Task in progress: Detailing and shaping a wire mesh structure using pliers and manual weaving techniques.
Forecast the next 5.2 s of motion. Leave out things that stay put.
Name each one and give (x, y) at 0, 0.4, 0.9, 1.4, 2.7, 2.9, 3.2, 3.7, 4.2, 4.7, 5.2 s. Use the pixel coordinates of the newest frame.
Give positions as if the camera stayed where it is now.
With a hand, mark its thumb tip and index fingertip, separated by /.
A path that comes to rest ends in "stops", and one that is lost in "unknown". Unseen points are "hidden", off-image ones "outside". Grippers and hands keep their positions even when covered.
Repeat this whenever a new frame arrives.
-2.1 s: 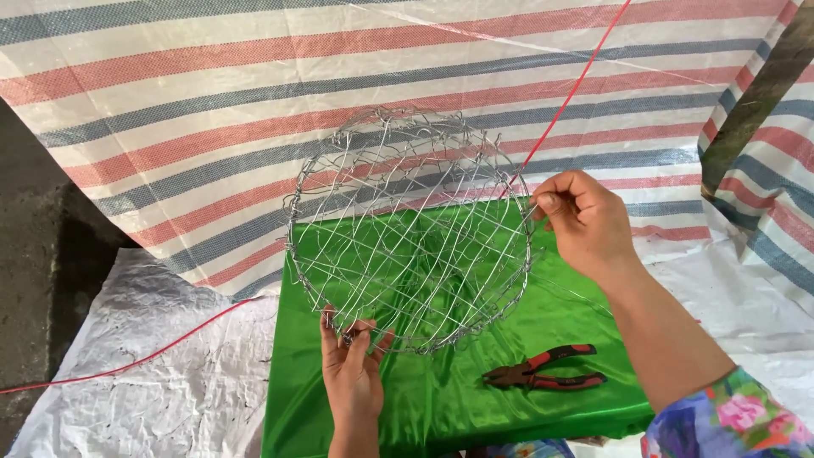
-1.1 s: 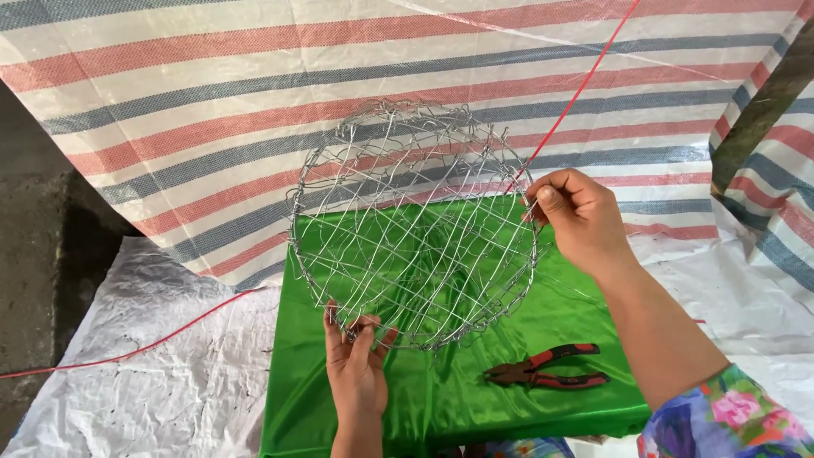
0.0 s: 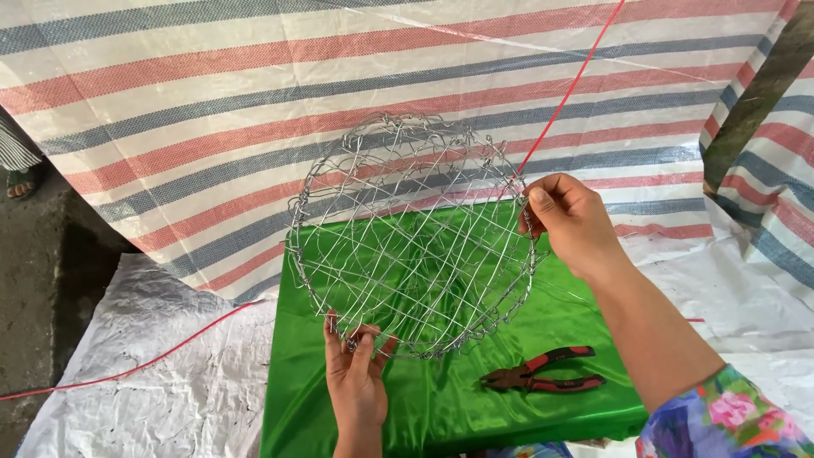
silver wire mesh basket: (411, 235) (410, 237) (409, 236) (415, 235) (411, 233) (411, 233) (408, 238) (403, 241) (404, 245) (402, 248) (397, 248)
left hand: (364, 339)/(332, 313) (364, 340)/(329, 313) (376, 347)/(318, 324) (405, 322)/(370, 310) (398, 317)/(362, 310) (396, 315)/(369, 313) (397, 320)/(368, 318) (420, 277)/(403, 264) (420, 272)/(416, 255) (406, 264)/(399, 251) (373, 215)/(367, 215)
right hand: (533, 193)/(530, 201) (534, 191)/(526, 196) (508, 235)/(508, 211) (517, 235)/(518, 212) (509, 232)/(509, 225) (509, 233)/(508, 226) (507, 233)/(506, 225) (505, 238)/(502, 230) (504, 243)/(500, 241) stops

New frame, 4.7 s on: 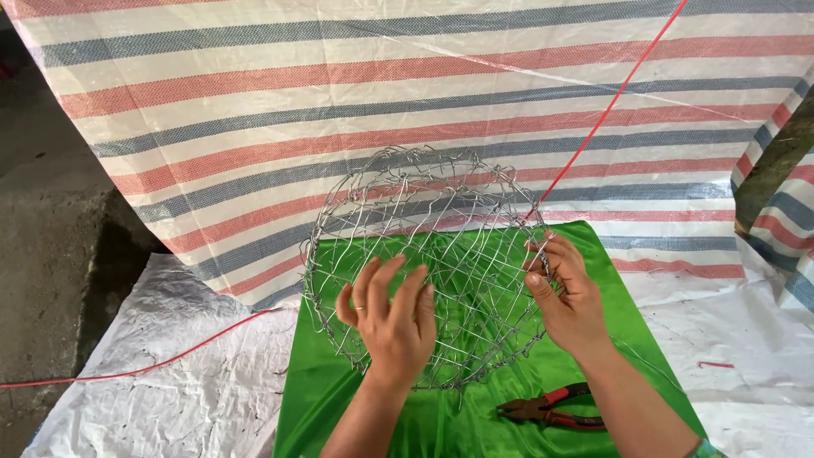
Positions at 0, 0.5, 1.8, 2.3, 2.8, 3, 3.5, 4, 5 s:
silver wire mesh basket: (426, 267) (423, 267) (430, 268) (427, 270) (440, 274) stops
left hand: (430, 283)/(425, 270) (403, 233)/(397, 233) (338, 356)/(347, 355) (342, 352)/(319, 344) (365, 302)/(355, 276) (366, 304)/(371, 263) (314, 286)/(358, 265) (313, 289)/(356, 274) (347, 292)/(346, 268)
right hand: (530, 272)/(526, 269) (527, 275)/(523, 271) (534, 276)/(529, 261) (533, 278)/(528, 264) (547, 287)/(538, 270) (547, 287)/(539, 270) (541, 281)/(532, 267) (541, 278)/(536, 276) (539, 268)/(533, 266)

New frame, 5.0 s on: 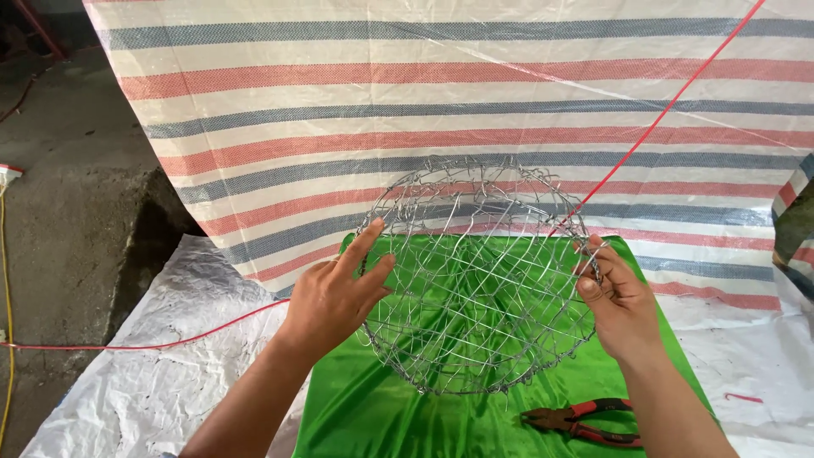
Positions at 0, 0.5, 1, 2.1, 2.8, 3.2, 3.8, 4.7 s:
left hand: (391, 283)/(391, 260) (443, 347)/(457, 303) (441, 326)/(457, 296) (388, 312)/(393, 284) (397, 311)/(396, 271) (400, 306)/(389, 281) (420, 368)/(410, 324) (438, 362)/(413, 340)

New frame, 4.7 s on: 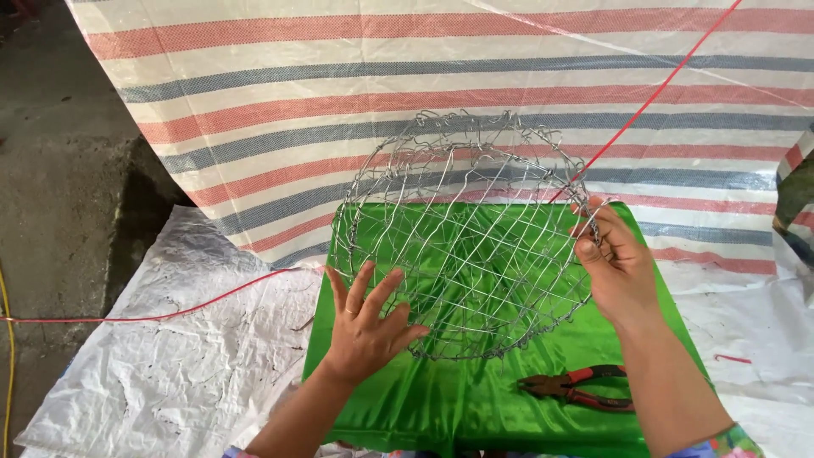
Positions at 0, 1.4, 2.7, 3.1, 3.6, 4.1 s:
left hand: (435, 332)/(409, 311) (455, 342)/(478, 328) (470, 253)/(496, 253) (520, 287)/(536, 265) (508, 256)/(533, 243) (466, 217)/(490, 172)
right hand: (578, 238)/(573, 232) (578, 242)/(571, 231) (574, 248)/(566, 241) (573, 251)/(564, 241) (573, 256)/(566, 246) (570, 258)/(560, 248)

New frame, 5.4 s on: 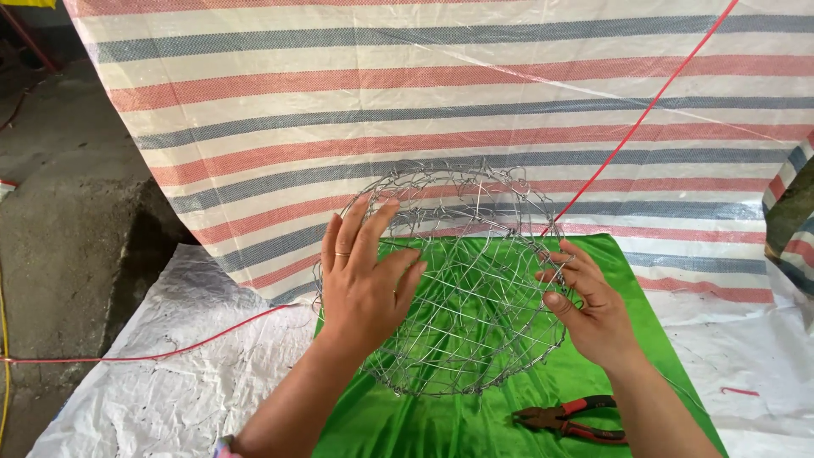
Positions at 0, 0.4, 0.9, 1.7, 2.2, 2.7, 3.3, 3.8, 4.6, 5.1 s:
silver wire mesh basket: (441, 277) (441, 278) (440, 278) (435, 281) (436, 284) (435, 286) (433, 285) (427, 284) (427, 286) (437, 278)
left hand: (426, 255)/(413, 257) (419, 245)/(413, 257) (419, 242)/(410, 265) (425, 217)/(436, 208) (434, 235)/(448, 220) (431, 241)/(446, 234) (432, 241)/(443, 215) (415, 233)/(425, 214) (417, 237)/(419, 226) (350, 246)/(322, 209)
right hand: (544, 293)/(540, 275) (545, 294)/(540, 277) (543, 297)/(539, 279) (539, 301)/(530, 285) (537, 307)/(528, 290) (534, 319)/(524, 302) (536, 323)/(535, 305) (528, 314)/(527, 297) (534, 315)/(525, 298) (542, 307)/(534, 288)

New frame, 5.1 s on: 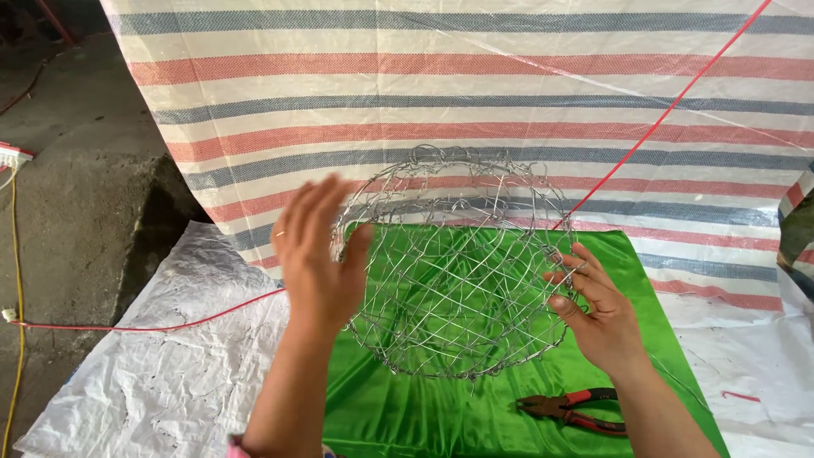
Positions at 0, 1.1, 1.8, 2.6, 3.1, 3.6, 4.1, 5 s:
silver wire mesh basket: (450, 263) (407, 283) (426, 264) (465, 259) (464, 261) (465, 271) (458, 272) (461, 276)
loose strand of silver wire: (672, 375) (672, 375) (672, 375) (672, 375) (672, 375) (672, 375) (715, 387) (695, 325)
left hand: (372, 224)/(346, 186) (259, 346)/(322, 290) (298, 318)/(321, 283) (351, 329)/(333, 276) (373, 360)/(327, 290) (388, 353)/(345, 298) stops
right hand: (554, 297)/(548, 278) (542, 394)/(525, 428) (518, 391)/(503, 376) (602, 339)/(594, 302) (572, 332)/(589, 270) (555, 320)/(563, 277) (635, 324)/(628, 322) (544, 392)/(543, 385)

